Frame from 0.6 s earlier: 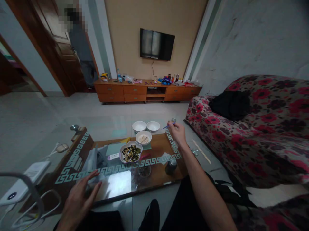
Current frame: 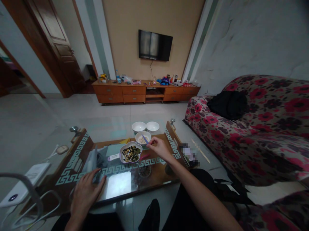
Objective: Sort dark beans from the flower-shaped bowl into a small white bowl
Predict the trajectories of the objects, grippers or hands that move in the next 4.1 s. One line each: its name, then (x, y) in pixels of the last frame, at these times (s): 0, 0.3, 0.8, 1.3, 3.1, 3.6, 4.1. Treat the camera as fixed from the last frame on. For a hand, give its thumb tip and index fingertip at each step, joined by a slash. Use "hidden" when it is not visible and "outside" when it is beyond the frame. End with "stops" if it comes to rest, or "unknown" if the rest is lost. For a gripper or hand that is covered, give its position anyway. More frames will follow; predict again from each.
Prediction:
purple tweezers: (145, 139) (152, 142) (154, 135) (145, 139) (183, 132) (182, 135) (187, 134)
white bowl with pale beans: (143, 138) (143, 138) (143, 138) (143, 138) (179, 128) (178, 131) (177, 131)
left hand: (104, 176)/(100, 170) (103, 178)/(102, 171) (107, 175)/(105, 160) (112, 166)/(113, 151) (114, 162)/(112, 153) unknown
right hand: (147, 145)/(149, 145) (152, 141)/(153, 138) (155, 139)/(156, 140) (150, 143)/(149, 142) (181, 134)/(182, 134) (180, 137)/(181, 136) (182, 133)/(184, 131)

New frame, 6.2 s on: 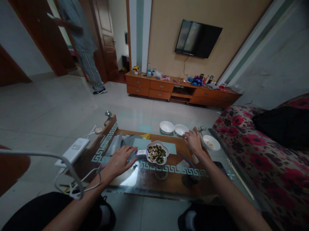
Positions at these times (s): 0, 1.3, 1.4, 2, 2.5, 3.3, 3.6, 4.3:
purple tweezers: (186, 160) hidden hidden (194, 147) (179, 145) (168, 151) (166, 153) (168, 151)
small white bowl: (181, 130) (171, 142) stops
left hand: (136, 157)/(137, 149) (138, 156)/(139, 148) (138, 158)/(137, 146) (131, 164)/(130, 148) (142, 167)/(146, 164) (150, 194)/(168, 184) stops
right hand: (185, 137)/(182, 136) (176, 149)/(173, 140) (178, 148)/(177, 140) (193, 152)/(193, 154) (183, 147)/(179, 146) (168, 152)/(168, 153) (167, 154)/(167, 154) (167, 153)/(165, 151)

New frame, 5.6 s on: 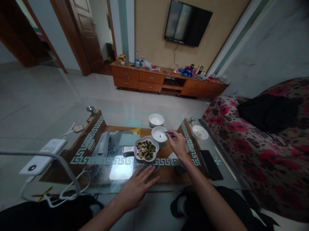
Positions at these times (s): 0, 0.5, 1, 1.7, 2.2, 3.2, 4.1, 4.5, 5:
purple tweezers: (169, 133) (157, 144) (156, 145) (157, 143) (164, 137) (151, 145) (161, 137) (150, 144) (148, 143)
right hand: (167, 134)/(166, 133) (155, 146)/(153, 145) (154, 146)/(152, 145) (155, 144)/(153, 144) (161, 138)/(160, 138) (149, 146)/(145, 144) (158, 137)/(158, 137) (147, 145)/(146, 145) (146, 145)/(145, 144)

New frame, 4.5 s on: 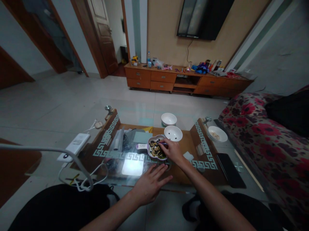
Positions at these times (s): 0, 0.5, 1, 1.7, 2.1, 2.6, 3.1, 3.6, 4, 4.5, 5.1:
purple tweezers: (162, 143) (161, 142) (178, 130) (159, 141) (160, 143) (159, 142) (180, 132) (163, 141) (160, 142) (160, 141) (183, 131)
right hand: (160, 144)/(159, 143) (159, 143)/(157, 142) (175, 130)/(175, 131) (157, 142)/(156, 142) (156, 143)/(155, 143) (157, 144)/(156, 143) (177, 132)/(176, 132) (160, 141)/(159, 141) (157, 142)/(156, 142) (157, 141)/(156, 142) (179, 131)/(179, 131)

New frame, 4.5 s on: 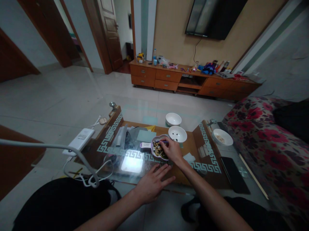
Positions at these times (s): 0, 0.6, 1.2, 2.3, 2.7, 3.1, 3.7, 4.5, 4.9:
purple tweezers: (164, 141) (189, 132) (163, 144) (186, 132) (167, 142) (163, 144) stops
right hand: (161, 141)/(160, 142) (185, 132)/(184, 132) (160, 144)/(158, 144) (184, 132)/(183, 132) (163, 143)/(161, 142) (159, 144)/(159, 143) (160, 142)/(160, 142) stops

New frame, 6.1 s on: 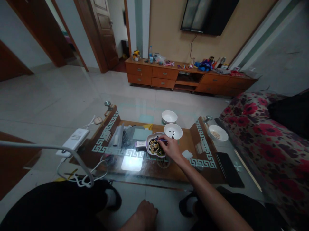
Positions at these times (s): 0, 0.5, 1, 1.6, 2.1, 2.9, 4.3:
purple tweezers: (162, 140) (160, 141) (160, 141) (183, 127) (163, 139) stops
right hand: (159, 140)/(157, 140) (157, 141)/(156, 141) (157, 141)/(155, 141) (178, 126)/(178, 128) (159, 140)/(158, 139) stops

